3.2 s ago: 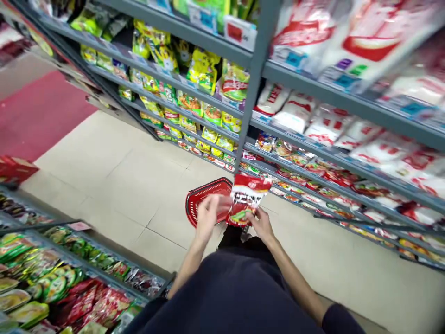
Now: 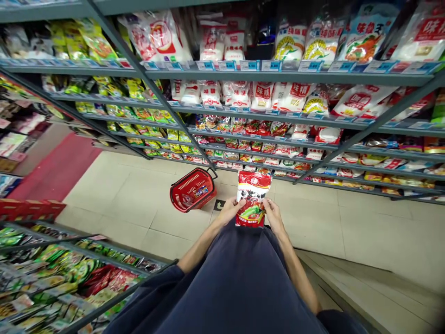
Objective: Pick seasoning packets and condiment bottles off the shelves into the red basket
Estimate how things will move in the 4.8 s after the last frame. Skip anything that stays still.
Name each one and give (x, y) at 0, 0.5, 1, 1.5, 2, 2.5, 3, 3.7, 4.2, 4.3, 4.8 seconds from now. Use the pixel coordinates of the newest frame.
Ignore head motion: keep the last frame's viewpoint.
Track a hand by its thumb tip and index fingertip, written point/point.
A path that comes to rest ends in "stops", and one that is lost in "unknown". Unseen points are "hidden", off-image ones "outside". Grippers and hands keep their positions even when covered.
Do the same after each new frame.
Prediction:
red and white seasoning packet: (252, 199) (195, 226) (186, 243) (189, 227) (216, 196) (245, 164) (248, 172) (250, 175) (260, 176) (261, 176) (262, 169)
left hand: (246, 201)/(248, 200) (184, 229)/(195, 226) (173, 245)/(186, 243) (179, 228)/(189, 228) (206, 191)/(214, 195) (242, 172)/(243, 168) (243, 179)/(244, 173) (248, 185)/(249, 179) (253, 160)/(254, 159) (254, 154)/(255, 154) (256, 150)/(259, 148)
right hand: (263, 200)/(259, 199) (205, 226)/(209, 222) (194, 245)/(199, 244) (202, 225)/(206, 224) (226, 196)/(227, 195) (244, 171)/(249, 167) (245, 180)/(250, 173) (250, 184)/(254, 177) (258, 186)/(264, 179) (258, 186)/(265, 179) (257, 177)/(266, 172)

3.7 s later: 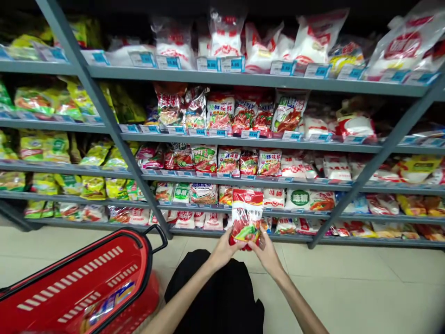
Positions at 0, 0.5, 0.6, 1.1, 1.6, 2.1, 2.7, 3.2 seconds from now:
red and white seasoning packet: (246, 218) (271, 216) (273, 215) (267, 205) (253, 174) (247, 164) stops
left hand: (246, 245)/(243, 229) (248, 183)/(249, 184) (247, 175)/(250, 176) (249, 174)/(252, 171) (240, 177)/(242, 175) (240, 172)/(241, 160) (240, 174)/(242, 162) (244, 172)/(244, 163)
right hand: (249, 244)/(255, 225) (273, 242)/(279, 223) (274, 242)/(281, 224) (264, 221)/(275, 211) (249, 187)/(263, 175) (251, 168)/(251, 157) (252, 174)/(251, 160) (252, 173)/(251, 160)

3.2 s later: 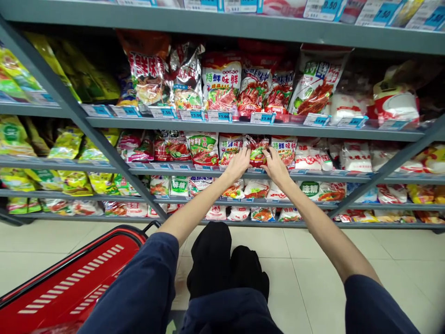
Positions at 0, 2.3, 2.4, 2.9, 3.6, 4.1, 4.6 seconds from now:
blue and yellow seasoning packet: hidden (93, 285) (115, 287) (206, 239) (155, 175) (98, 71) (115, 94)
left hand: (253, 164)/(252, 152) (109, 269)/(97, 278) (112, 264)/(107, 269) (172, 244)/(185, 245) (106, 185)/(124, 176) (78, 73)/(74, 67) (113, 99)/(101, 96)

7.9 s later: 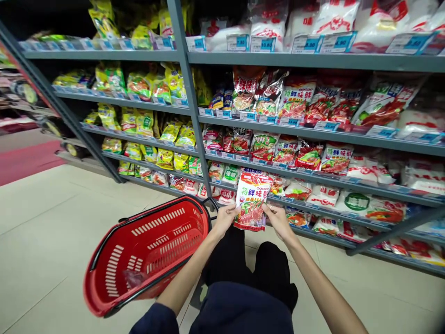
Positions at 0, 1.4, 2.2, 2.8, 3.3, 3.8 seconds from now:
white and pink seasoning packet with colorful lettering: (252, 201) (274, 215) (272, 219) (260, 258) (260, 243) (268, 246)
left hand: (244, 208)/(245, 206) (262, 216)/(263, 219) (261, 217)/(263, 226) (261, 250)/(260, 252) (255, 246)/(258, 246) (255, 250)/(258, 246)
right hand: (264, 205)/(258, 207) (282, 216)/(283, 220) (279, 217)/(277, 218) (264, 250)/(262, 252) (264, 249)/(261, 250) (265, 253)/(265, 248)

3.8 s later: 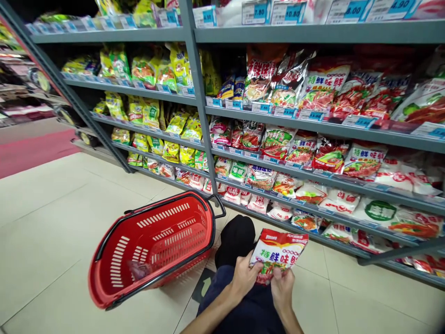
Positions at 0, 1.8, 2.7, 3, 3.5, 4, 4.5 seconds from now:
white and pink seasoning packet with colorful lettering: (277, 257) (253, 236) (234, 174) (249, 237) (274, 226) (273, 285) (336, 278)
left hand: (262, 257)/(264, 252) (246, 231)/(250, 242) (223, 182)/(230, 189) (242, 233)/(248, 236) (269, 240)/(270, 232) (275, 308)/(273, 287) (329, 303)/(326, 283)
right hand: (272, 262)/(272, 254) (250, 245)/(256, 243) (239, 190)/(245, 183) (253, 240)/(254, 238) (275, 244)/(277, 234) (279, 305)/(279, 286) (323, 305)/(326, 294)

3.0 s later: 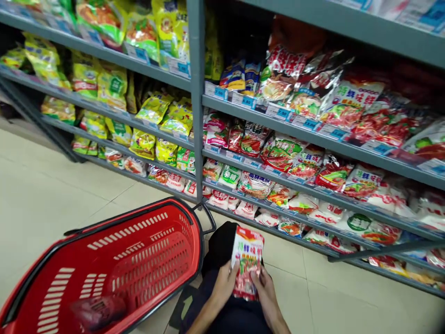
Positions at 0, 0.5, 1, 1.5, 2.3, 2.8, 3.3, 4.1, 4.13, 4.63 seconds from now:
white and pink seasoning packet with colorful lettering: (247, 263) (277, 251) (275, 319) (339, 307) (345, 305) (371, 310) (376, 272) (325, 280) (324, 278) (311, 240)
left hand: (240, 261)/(244, 260) (274, 271)/(270, 257) outside/(273, 319) outside/(333, 317) (342, 320)/(335, 306) (378, 322)/(360, 305) (371, 286)/(354, 271) (336, 284)/(324, 280) (336, 283)/(324, 278) (318, 250)/(303, 229)
right hand: (253, 270)/(251, 261) (281, 276)/(279, 259) outside/(278, 316) outside/(324, 319) (349, 315)/(330, 299) (384, 318)/(359, 299) (402, 300)/(378, 277) (341, 291)/(325, 280) (340, 288)/(324, 278) (312, 268)/(317, 245)

